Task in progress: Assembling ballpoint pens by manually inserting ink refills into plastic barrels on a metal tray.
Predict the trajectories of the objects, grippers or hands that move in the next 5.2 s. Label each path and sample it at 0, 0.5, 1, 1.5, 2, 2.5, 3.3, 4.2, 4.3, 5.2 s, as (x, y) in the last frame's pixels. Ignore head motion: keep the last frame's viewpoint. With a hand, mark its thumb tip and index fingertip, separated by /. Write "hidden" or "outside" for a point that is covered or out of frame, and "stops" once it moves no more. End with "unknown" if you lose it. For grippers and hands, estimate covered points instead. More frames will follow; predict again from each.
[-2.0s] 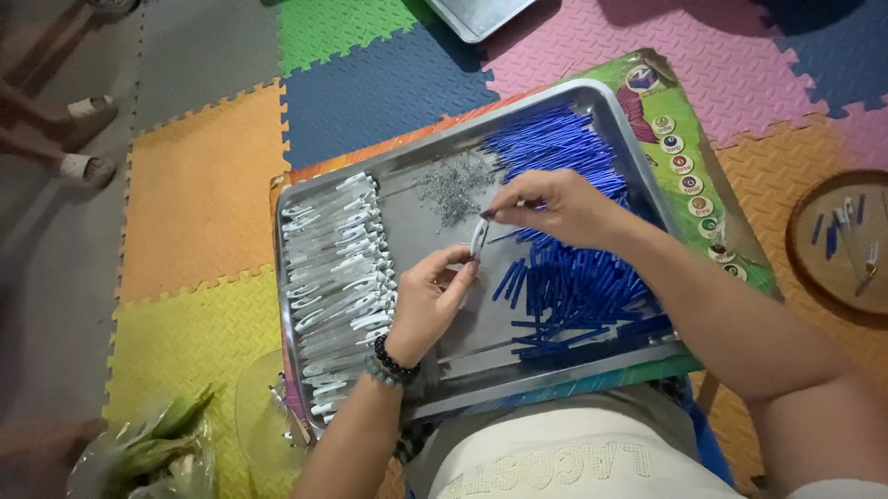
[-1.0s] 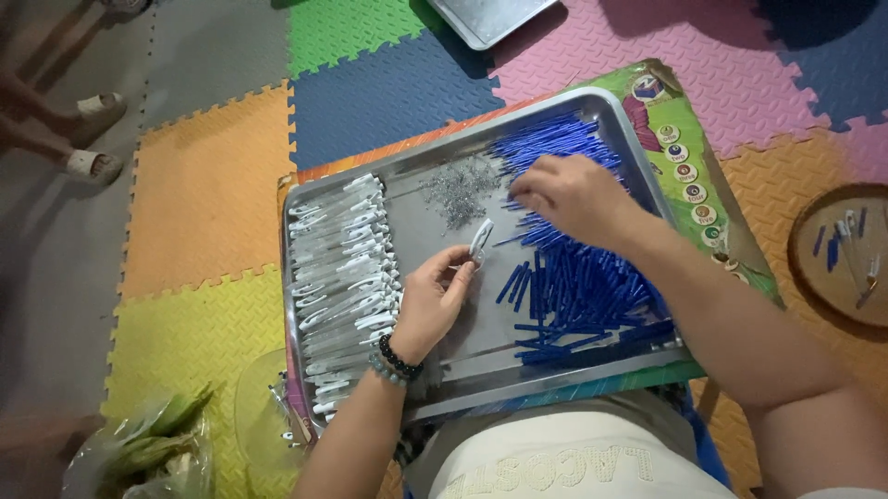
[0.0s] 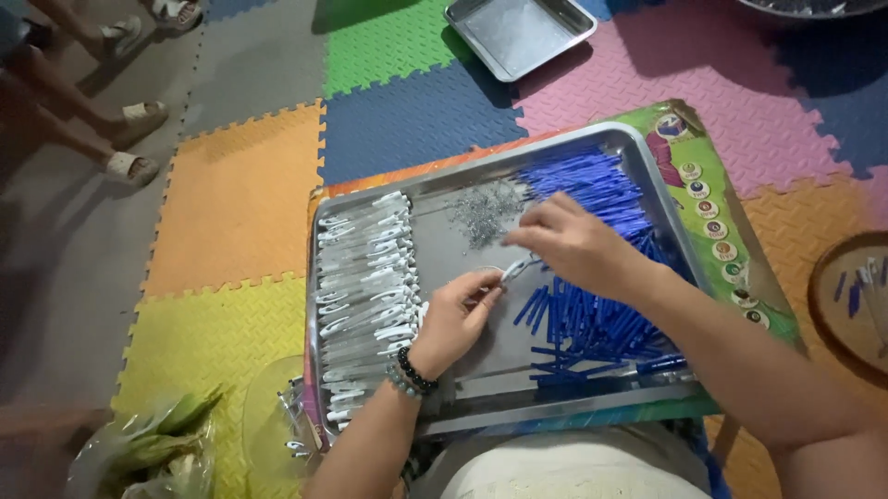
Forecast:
clear pen barrel with white clip: (509, 276) (464, 264) (340, 241) (400, 246) (434, 254) (448, 259) (478, 266) (491, 273) stops
short blue pen plunger: hidden hidden hidden hidden hidden (526, 318) (513, 227) (521, 259) (529, 247) (522, 262)
left hand: (501, 290)/(506, 273) (463, 275)/(471, 257) (345, 246)/(346, 234) (399, 249)/(397, 234) (435, 259)/(431, 241) (446, 265)/(444, 245) (480, 284)/(481, 261) (476, 286)/(490, 268) (473, 283)/(486, 267) (474, 286)/(482, 277)
right hand: (521, 245)/(508, 244) (529, 253)/(548, 266) (436, 285)/(439, 283) (481, 279)/(470, 265) (533, 272)/(534, 265) (529, 324)/(531, 306) (528, 244)/(513, 220) (521, 259)/(519, 245) (533, 255)/(528, 231) (523, 264)/(527, 261)

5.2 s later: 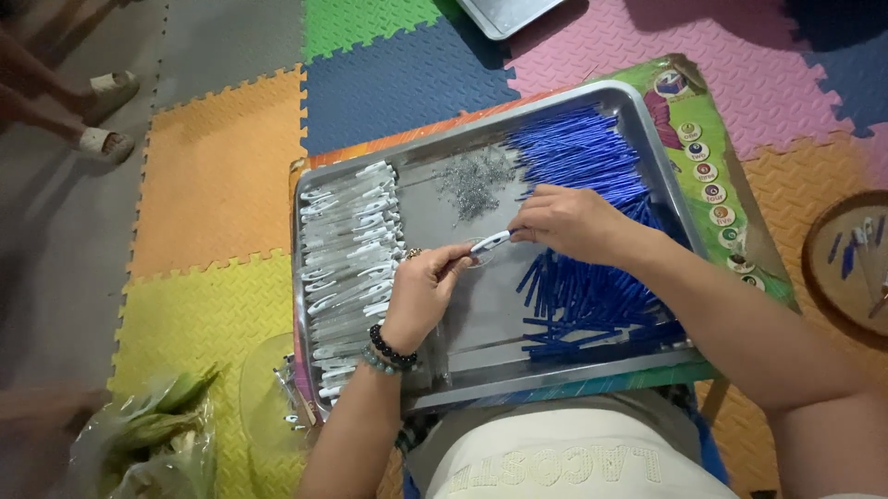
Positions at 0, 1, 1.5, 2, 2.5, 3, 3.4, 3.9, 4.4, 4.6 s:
clear pen barrel with white clip: (483, 247) (484, 244) (204, 344) hidden hidden hidden hidden hidden hidden hidden
short blue pen plunger: (512, 233) (514, 230) (202, 314) hidden hidden hidden hidden hidden hidden hidden
left hand: (463, 259)/(471, 250) (464, 258)/(472, 244) (212, 368)/(199, 352) (384, 301)/(380, 289) (424, 308)/(415, 284) (486, 267)/(491, 246) (486, 256)/(489, 234) (485, 255)/(488, 228) (478, 262)/(481, 228) (475, 260)/(478, 227)
right hand: (513, 235)/(518, 232) (512, 244)/(507, 225) (521, 226)/(529, 226) (520, 221)/(509, 211) (462, 257)/(473, 256) (501, 217)/(498, 212) (501, 224)/(500, 221) (530, 206)/(527, 197) (524, 198)/(524, 195) (521, 205)/(518, 199)

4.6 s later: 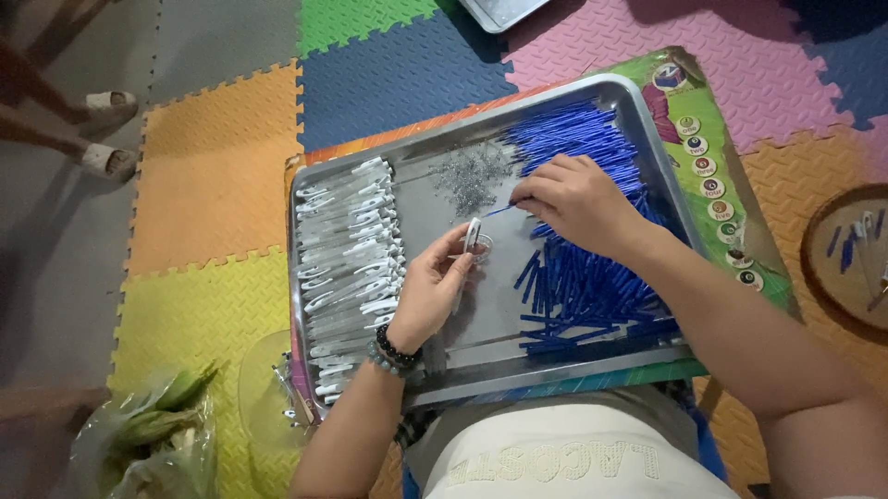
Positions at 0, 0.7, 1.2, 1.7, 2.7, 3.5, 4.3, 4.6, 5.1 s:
clear pen barrel with white clip: (469, 249) (490, 253) (452, 240) (446, 246) (487, 285) (453, 290) (486, 264) (486, 265) (468, 251)
thin blue ink refill: (505, 208) (506, 226) (450, 230) (443, 241) (531, 186) (541, 178) (530, 187) (528, 190) hidden
left hand: (472, 258)/(475, 224) (487, 268)/(496, 233) (455, 247)/(439, 199) (440, 240)/(410, 192) (491, 282)/(501, 248) (465, 261)/(476, 248) (489, 268)/(489, 240) (487, 266)/(489, 240) (470, 251)/(471, 228)
right hand: (519, 202)/(515, 196) (509, 211)/(509, 206) (525, 256)/(530, 254) (521, 239)/(528, 236) (562, 141)/(554, 148) (570, 133)/(563, 134) (571, 135)/(565, 133) (559, 147)/(552, 144) (519, 240)/(521, 232)

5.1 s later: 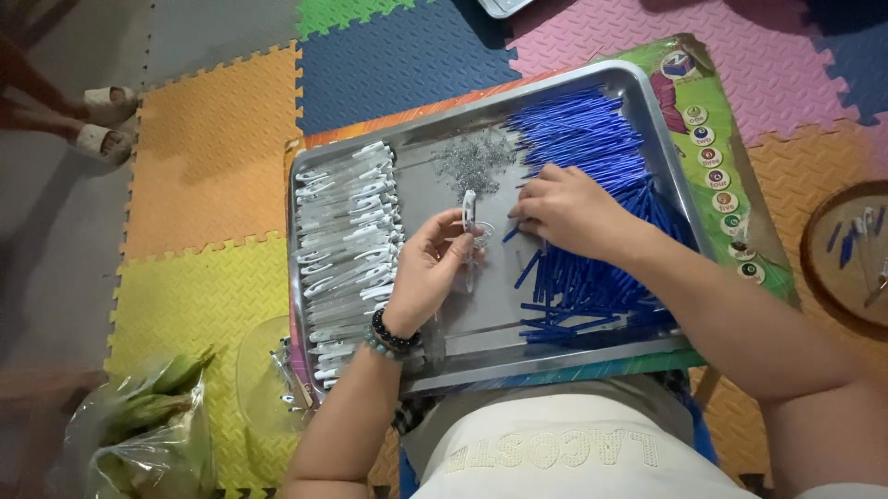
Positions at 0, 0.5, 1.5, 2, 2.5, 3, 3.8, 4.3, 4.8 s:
clear pen barrel with white clip: (469, 236) (473, 235) (482, 229) (486, 236) (484, 236) (486, 235) (489, 231) (212, 328) hidden
short blue pen plunger: (515, 230) (510, 183) (515, 204) (513, 218) (511, 219) (511, 217) (515, 210) (211, 298) hidden
left hand: (472, 236)/(473, 212) (476, 242)/(479, 218) (467, 247)/(480, 227) (473, 246)/(483, 235) (474, 247)/(481, 236) (478, 248)/(483, 233) (477, 244)/(484, 232) (219, 354)/(208, 340) (443, 347)/(431, 341)
right hand: (521, 226)/(522, 218) (521, 183)/(517, 178) (525, 202)/(523, 193) (516, 221)/(519, 216) (511, 220)/(520, 220) (508, 209)/(524, 227) (509, 194)/(537, 225) (517, 259)/(517, 263) (525, 228)/(521, 229)

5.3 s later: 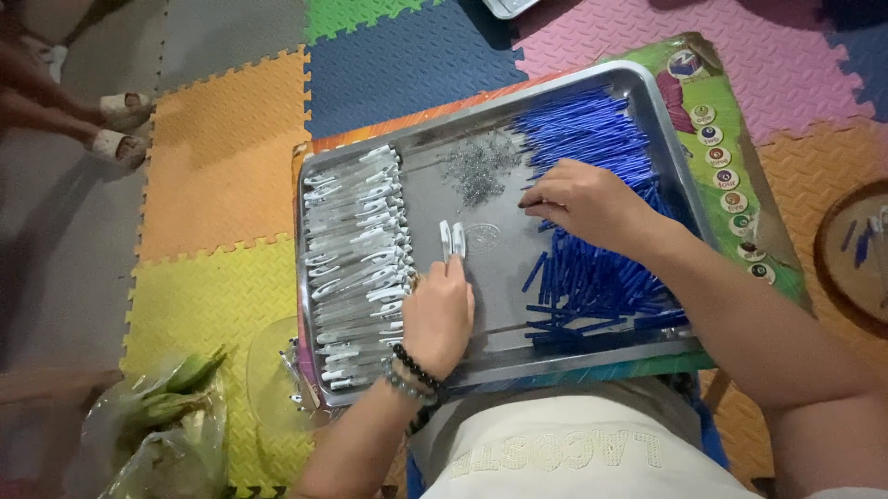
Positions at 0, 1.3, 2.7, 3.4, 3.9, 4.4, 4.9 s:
clear pen barrel with white clip: (459, 258) (497, 230) (478, 218) (494, 230) (465, 222) (490, 234) (499, 237)
clear pen barrel with white clip: (447, 256) (464, 275) stops
thin blue ink refill: hidden hidden (524, 170) (515, 205) (465, 207) (493, 216) (503, 217)
short blue pen plunger: hidden (534, 272) (534, 272) (534, 272) (528, 281) (525, 167) (524, 169)
left hand: (466, 287)/(456, 268) (478, 258)/(484, 238) (472, 243)/(477, 218) (479, 251)/(489, 227) (466, 239)/(474, 214) (488, 254)/(496, 233) (494, 260)/(508, 241)
right hand: (526, 210)/(531, 207) (535, 190)/(521, 183) (555, 156)/(547, 149) (533, 201)/(507, 188) (524, 282)/(531, 274) (538, 177)/(517, 149) (538, 179)/(520, 167)

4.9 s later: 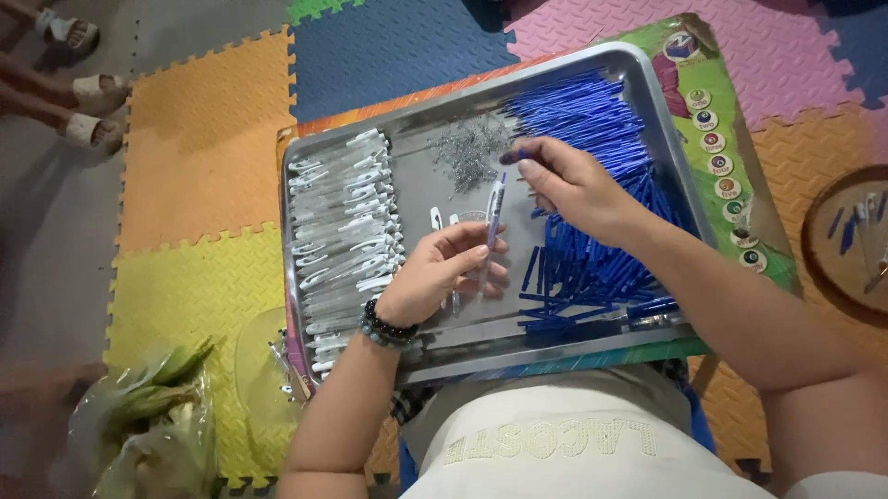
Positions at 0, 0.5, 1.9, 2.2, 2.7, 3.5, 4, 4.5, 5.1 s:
clear pen barrel with white clip: (493, 226) (500, 237) (492, 219) (495, 221) (487, 218) (495, 218) (492, 215) (494, 220) (476, 210)
thin blue ink refill: (497, 205) (544, 157) (550, 149) (546, 156) hidden hidden hidden hidden hidden
short blue pen plunger: (519, 155) (586, 103) (609, 95) (603, 100) (539, 161) (531, 185) (527, 188) (524, 200) (506, 185)
left hand: (487, 250)/(501, 229) (493, 260)/(505, 249) (482, 252)/(487, 215) (485, 252)/(490, 218) (482, 241)/(485, 209) (472, 247)/(489, 214) (471, 239)/(482, 221) (473, 243)/(481, 228) (456, 235)/(463, 221)
right hand: (533, 166)/(515, 153) (581, 103)/(575, 111) (596, 91)/(597, 95) (585, 101)/(585, 106) (543, 170)/(521, 145) (529, 186)/(522, 176) (534, 184)/(533, 178) (530, 197)/(526, 197) (519, 208)/(517, 191)

